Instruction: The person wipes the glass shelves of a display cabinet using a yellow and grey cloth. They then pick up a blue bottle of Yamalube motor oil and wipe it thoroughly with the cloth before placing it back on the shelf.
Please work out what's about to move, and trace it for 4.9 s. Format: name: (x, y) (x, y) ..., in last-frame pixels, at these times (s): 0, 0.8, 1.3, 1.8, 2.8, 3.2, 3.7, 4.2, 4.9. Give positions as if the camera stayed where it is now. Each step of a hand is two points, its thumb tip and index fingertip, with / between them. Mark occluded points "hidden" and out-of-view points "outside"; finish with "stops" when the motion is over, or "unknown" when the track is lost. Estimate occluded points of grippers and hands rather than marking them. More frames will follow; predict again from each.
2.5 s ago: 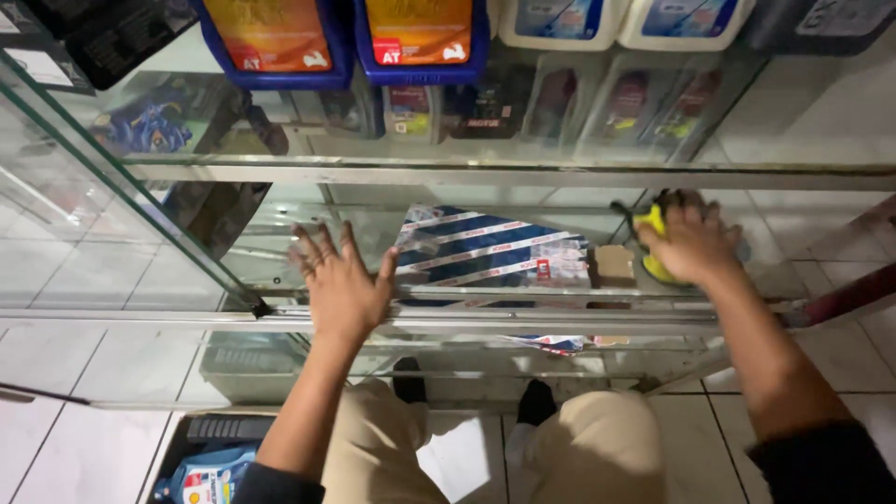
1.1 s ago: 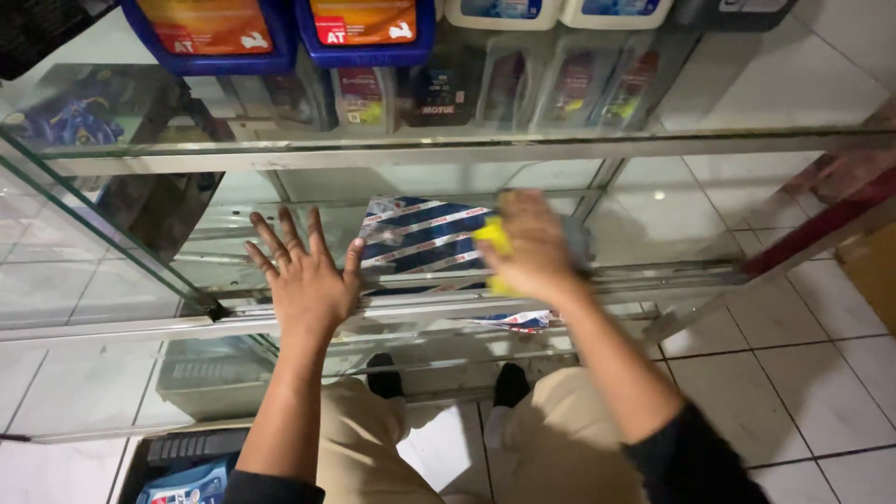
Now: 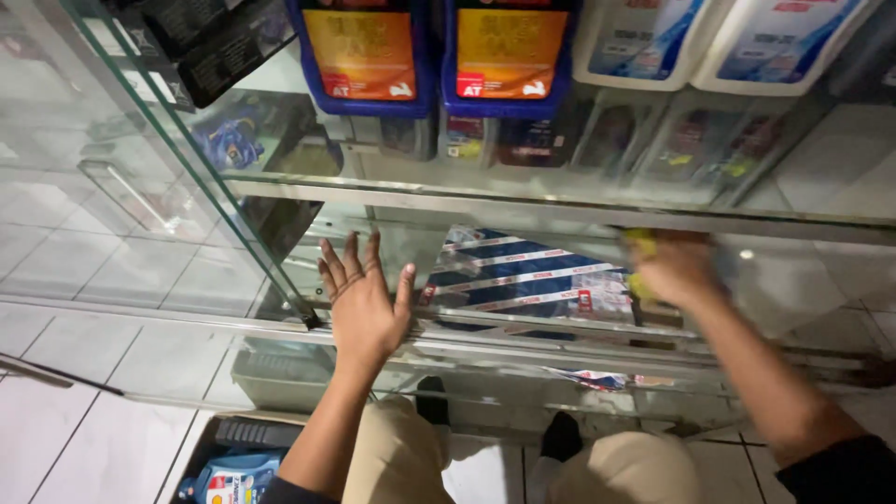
yellow and grey cloth: (652, 260) (438, 309) (379, 233) (432, 314) outside outside outside (585, 449) outside
blue Yamalube oil bottle with gold cap: hidden hidden hidden outside outside outside (479, 497) outside (575, 497)
left hand: (410, 268)/(369, 231) (405, 268)/(362, 235) (408, 268)/(356, 227) (424, 302)/(394, 254) outside outside outside/(432, 480) outside/(501, 468) outside/(520, 441)
right hand: (637, 252)/(652, 283) (405, 297)/(384, 243) (352, 228)/(346, 191) (421, 309)/(405, 284) outside (400, 476)/(390, 472) outside (558, 501)/(578, 433) (620, 484)/(600, 447)

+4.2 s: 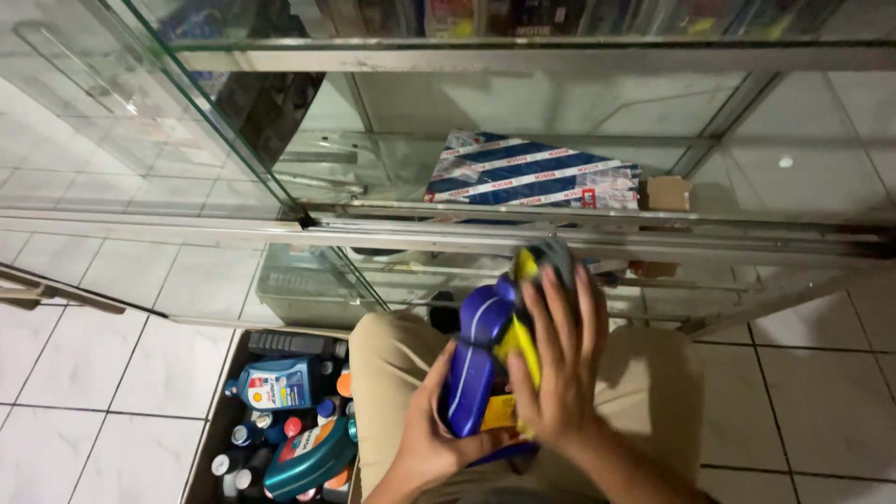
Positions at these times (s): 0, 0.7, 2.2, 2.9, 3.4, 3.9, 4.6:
yellow and grey cloth: (536, 301) (591, 367) (561, 315) (602, 329) (552, 333) (584, 310) (579, 349)
blue Yamalube oil bottle with gold cap: (490, 371) (533, 348) (502, 367) (531, 354) (522, 363) (506, 345) (516, 316)
left hand: (509, 438)/(471, 337) (515, 422)/(487, 312) (517, 402)/(489, 334) (525, 432)/(503, 347) (521, 432)/(498, 350) (507, 410)/(482, 334) (524, 383)/(495, 303)
right hand: (513, 349)/(528, 287) (588, 346)/(572, 318) (497, 329)/(520, 281) (632, 275)/(579, 276) (503, 393)/(496, 341) (561, 364)/(571, 329) (582, 337)/(535, 325)

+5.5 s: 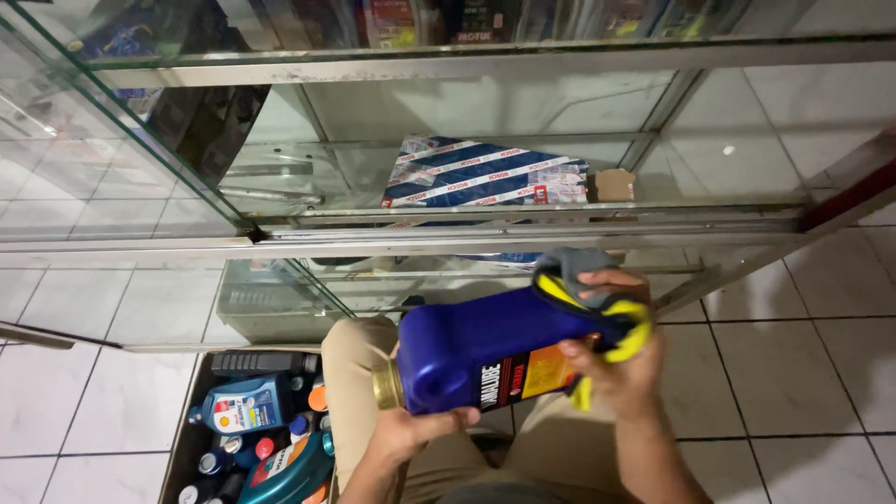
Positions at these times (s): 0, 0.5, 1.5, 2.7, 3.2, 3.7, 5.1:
yellow and grey cloth: (588, 301) (506, 292) (472, 371) (582, 367) (604, 346) (525, 385) (507, 310)
blue Yamalube oil bottle with gold cap: (490, 353) (457, 360) (490, 316) (502, 294) (467, 320) (467, 332) (488, 357)
left hand: (462, 420)/(433, 337) (464, 421)/(416, 345) (410, 379)/(443, 374) (472, 386)/(453, 281) (477, 387)/(487, 324) (422, 381)/(454, 291) (458, 356)/(445, 310)
right hand: (559, 348)/(585, 302) (509, 309)/(501, 289) (445, 433)/(416, 389) (584, 317)/(535, 301) (642, 338)/(602, 288) (532, 442)/(528, 382) (469, 358)/(445, 305)

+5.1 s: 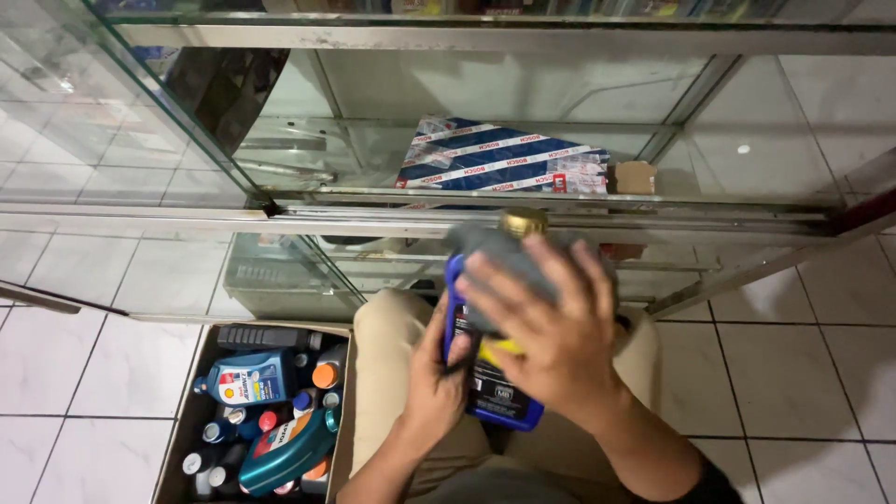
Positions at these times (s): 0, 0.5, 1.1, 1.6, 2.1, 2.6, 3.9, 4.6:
yellow and grey cloth: (525, 287) (535, 378) (577, 379) (623, 392) (507, 356) (606, 311) (598, 398) (547, 314)
blue Yamalube oil bottle with gold cap: (497, 336) (477, 307) (506, 322) (532, 317) (472, 288) (528, 337) (549, 357) (504, 370)
left hand: (467, 334)/(456, 287) (437, 321)/(446, 282) (453, 331)/(471, 288) (479, 339)/(473, 276) (464, 377)/(461, 299) (519, 422)/(514, 316) (517, 442)/(523, 324) (521, 424)/(499, 335)
right hand: (482, 334)/(463, 278) (523, 386)/(555, 327) (545, 400)/(586, 335) (531, 402)/(612, 367) (520, 450)/(477, 389) (562, 338)/(602, 244) (631, 344)/(622, 312) (473, 338)/(479, 283)

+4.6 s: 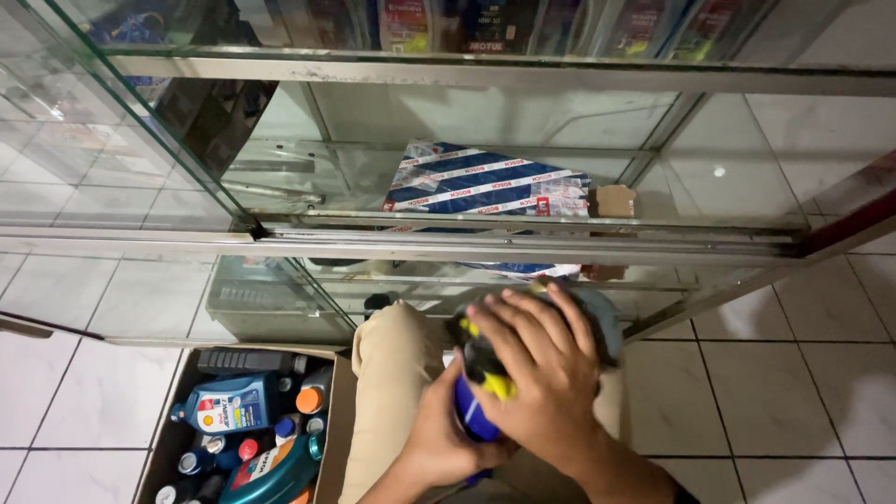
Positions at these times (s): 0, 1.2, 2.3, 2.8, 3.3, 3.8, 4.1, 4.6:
yellow and grey cloth: (539, 336) (532, 426) (547, 406) (616, 317) (518, 381) (486, 389) (584, 270) (529, 342)
blue Yamalube oil bottle with gold cap: (497, 392) (485, 326) (497, 344) (526, 369) (530, 373) (505, 350) (498, 346) (467, 256)
left hand: (515, 447)/(492, 356) (531, 398)/(498, 330) (464, 425)/(480, 312) (524, 458)/(495, 343) (504, 455)/(515, 397) (505, 431)/(491, 371) (505, 427)/(471, 326) (504, 319)/(438, 247)
right hand: (466, 361)/(473, 306) (552, 376)/(516, 353) (563, 412)/(546, 376) (614, 337)/(601, 298) (503, 393)/(485, 346) (472, 392)/(449, 380) (565, 296)/(559, 262) (469, 402)/(517, 314)

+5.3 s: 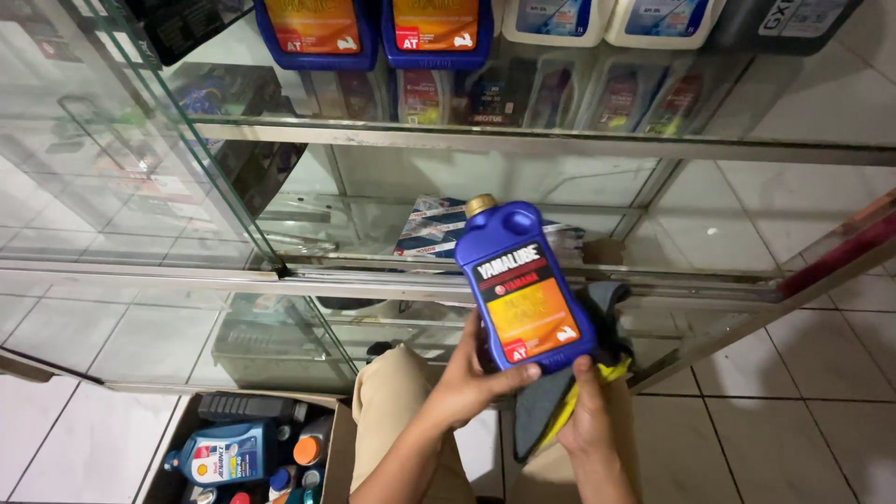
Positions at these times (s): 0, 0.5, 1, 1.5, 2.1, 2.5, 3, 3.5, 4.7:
yellow and grey cloth: (574, 375) (656, 343) (495, 270) (487, 323) (598, 291) (572, 348) (583, 305) (521, 376) (591, 307)
blue Yamalube oil bottle with gold cap: (522, 290) (509, 292) (504, 297) (494, 282) (533, 352) (517, 344) (525, 383) (498, 321) (523, 352)
left hand: (535, 372)/(494, 298) (517, 372)/(472, 294) (501, 371)/(460, 295) (481, 369)/(453, 288) (524, 453)/(500, 321) (514, 434)/(485, 319) (530, 444)/(510, 356) (497, 405)/(475, 314) (514, 439)/(497, 332)
right hand: (585, 359)/(564, 329) (610, 366)/(626, 346) (455, 302)/(447, 255) (478, 357)/(471, 306) (584, 287)/(573, 269) (553, 354)/(549, 325) (460, 310)/(491, 296) (527, 405)/(530, 357) (586, 314)/(551, 307)

